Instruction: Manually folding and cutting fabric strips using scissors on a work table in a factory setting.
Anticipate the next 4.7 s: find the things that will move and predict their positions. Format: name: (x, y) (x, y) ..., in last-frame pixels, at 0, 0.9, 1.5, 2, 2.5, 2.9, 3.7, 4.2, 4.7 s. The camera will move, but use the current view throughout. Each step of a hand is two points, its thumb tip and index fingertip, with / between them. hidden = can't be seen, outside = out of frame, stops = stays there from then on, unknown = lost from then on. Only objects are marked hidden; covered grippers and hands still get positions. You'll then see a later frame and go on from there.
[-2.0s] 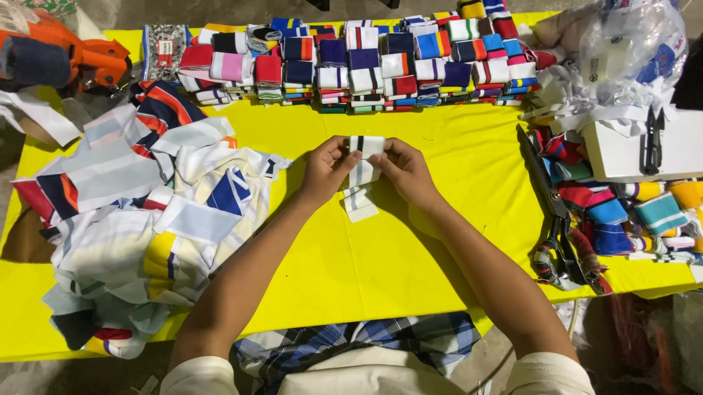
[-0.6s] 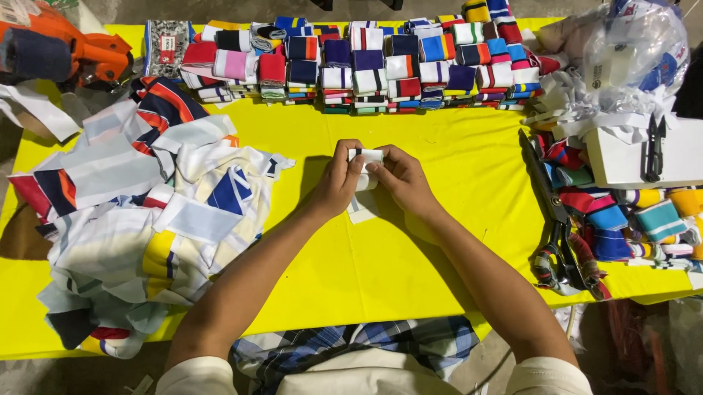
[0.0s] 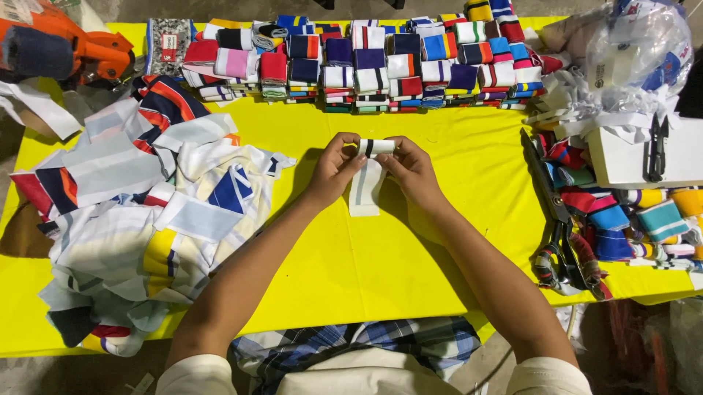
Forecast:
left hand: (362, 157)/(361, 146) (352, 148)/(357, 145) (352, 147)/(359, 142) (362, 156)/(363, 145) (367, 156)/(367, 143) (361, 151)/(363, 150) (374, 163)/(366, 146) (365, 156)/(366, 153) (364, 155)/(366, 152)
right hand: (381, 161)/(378, 149) (373, 166)/(381, 123) (374, 166)/(376, 135) (382, 155)/(379, 140) (377, 160)/(374, 142) (370, 169)/(378, 125) (376, 161)/(372, 151) (374, 164)/(370, 159) (373, 167)/(371, 163)

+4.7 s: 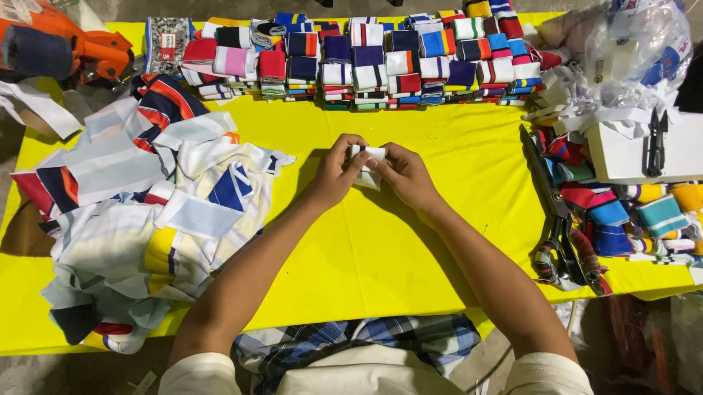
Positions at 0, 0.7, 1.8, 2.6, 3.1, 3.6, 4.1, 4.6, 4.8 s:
white fabric strip with black stripe: (370, 158) (368, 149) (371, 156) (458, 75) (486, 23) (480, 36) stops
pale blue-grey fabric piece: (194, 129) (194, 129) (194, 129) (194, 129) (194, 129) (194, 129) (194, 129) (203, 128) (208, 92)
left hand: (363, 152)/(366, 149) (360, 149)/(361, 140) (366, 150)/(367, 151) (363, 151)/(365, 149) (366, 156)/(368, 155) (364, 154)/(367, 158) (242, 154)/(243, 135) (201, 136)/(187, 123) (205, 95)/(202, 98)
right hand: (373, 164)/(370, 160) (372, 165)/(372, 149) (376, 160)/(375, 145) (472, 67)/(465, 71) (510, 6)/(510, 10) (436, 108)/(431, 97) (388, 162)/(393, 151) (396, 162)/(397, 152) (397, 162)/(398, 152)

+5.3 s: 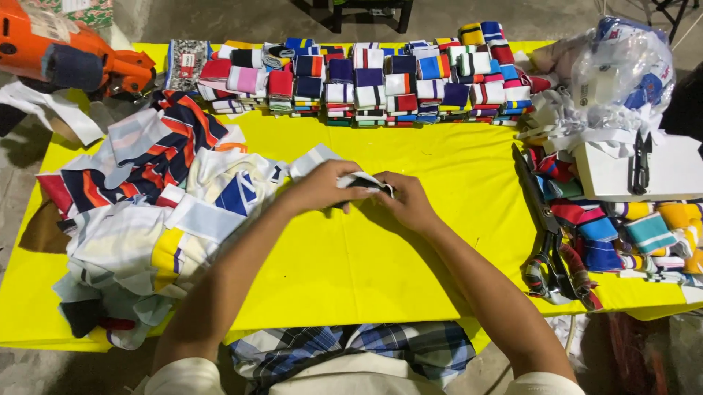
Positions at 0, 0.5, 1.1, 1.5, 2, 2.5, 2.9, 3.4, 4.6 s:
pale blue-grey fabric piece: (321, 162) (129, 62) (122, 137) stops
blue fabric strip with white edges: (233, 197) (233, 197) (263, 151) (397, 164) (370, 171) (382, 178) (423, 164) (412, 153) (376, 133)
left hand: (367, 193)/(368, 183) (107, 97)/(87, 52) (253, 138)/(251, 159) (360, 168)/(371, 130) (378, 198)/(367, 140) (377, 205)/(375, 141) (382, 217)/(388, 161) (347, 172)/(347, 139) (241, 131)/(243, 119)
right hand: (372, 195)/(368, 186) (390, 166)/(388, 164) (386, 169)/(386, 166) (378, 186)/(378, 183) (382, 174)/(366, 178) (412, 164)/(407, 139) (484, 132)/(474, 107) (508, 125)/(499, 101) (535, 123)/(518, 100)

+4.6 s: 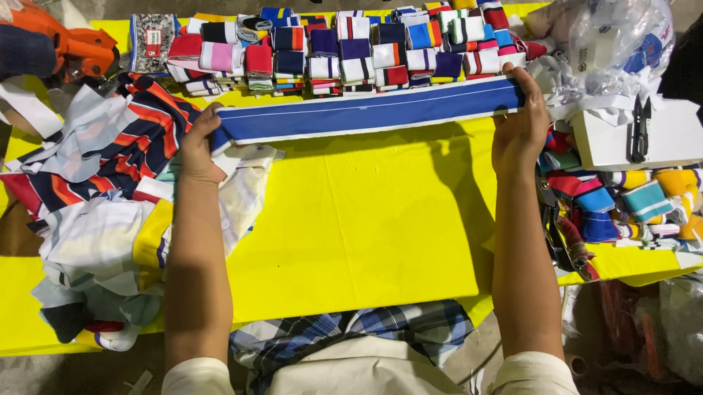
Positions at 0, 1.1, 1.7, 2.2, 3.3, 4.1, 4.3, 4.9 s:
blue fabric strip with white edges: (365, 113) (329, 153) (336, 155) (338, 151) (342, 142) (349, 142) (346, 144) (339, 147)
small black thread snips: (638, 131) (638, 131) (633, 119) (640, 104) (358, 139) (367, 132) (363, 137) (365, 139)
left hand: (218, 117)/(220, 104) (216, 113)/(229, 114) (300, 159)/(297, 116) (323, 149)/(304, 108) (344, 168)/(323, 123) (338, 157)/(332, 127) (338, 151)/(323, 131) (320, 138)/(321, 126)
right hand: (533, 95)/(514, 71) (483, 98)/(513, 68) (616, 138)/(632, 129) (628, 117)/(671, 97) (342, 160)/(358, 151) (354, 158)/(368, 139) (351, 162)/(364, 144) (349, 168)/(363, 148)

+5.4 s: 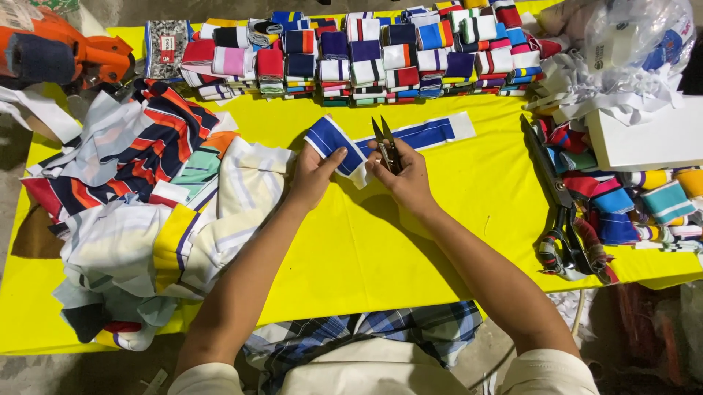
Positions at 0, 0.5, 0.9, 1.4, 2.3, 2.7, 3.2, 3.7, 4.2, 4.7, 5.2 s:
blue fabric strip with white edges: (356, 149) (354, 153) (352, 152) (353, 146) (341, 152) (349, 149) (352, 146) stops
small black thread snips: (386, 144) (370, 150) (372, 151) (376, 146) (363, 166) stops
left hand: (338, 157)/(327, 136) (345, 169)/(348, 162) (353, 160)/(359, 166) (351, 158)/(346, 136) (328, 135)/(299, 107) (339, 144)/(309, 108) (346, 152)/(318, 113) (345, 151)/(317, 113) (349, 153)/(323, 116) (338, 147)/(316, 114) (352, 165)/(340, 132)
right hand: (368, 168)/(372, 143) (372, 179)/(366, 175) (368, 182)/(367, 177) (369, 165)/(365, 160) (372, 161)/(358, 178) (369, 166)/(358, 184) (369, 164)/(360, 187) stops

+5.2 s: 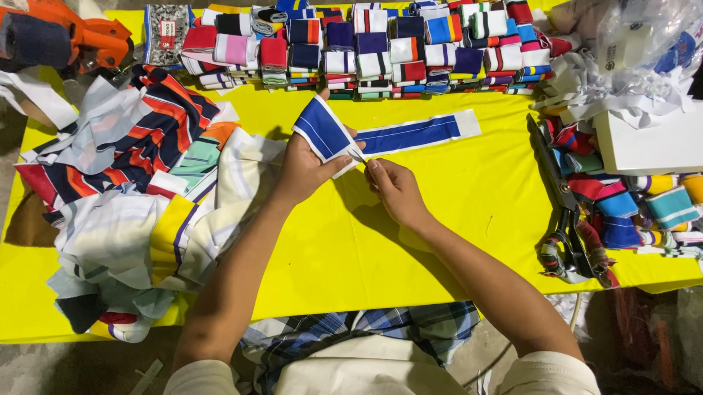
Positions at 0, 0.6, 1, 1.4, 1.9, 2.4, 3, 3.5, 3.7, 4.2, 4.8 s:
left hand: (357, 160)/(346, 125) (353, 154)/(341, 122) (359, 162)/(349, 128) (360, 160)/(346, 126) (359, 157)/(344, 123) (358, 157)/(345, 122) (351, 155)/(340, 120) (350, 154)/(336, 119) (353, 158)/(340, 119) (352, 162)/(342, 114) (356, 166)/(335, 103)

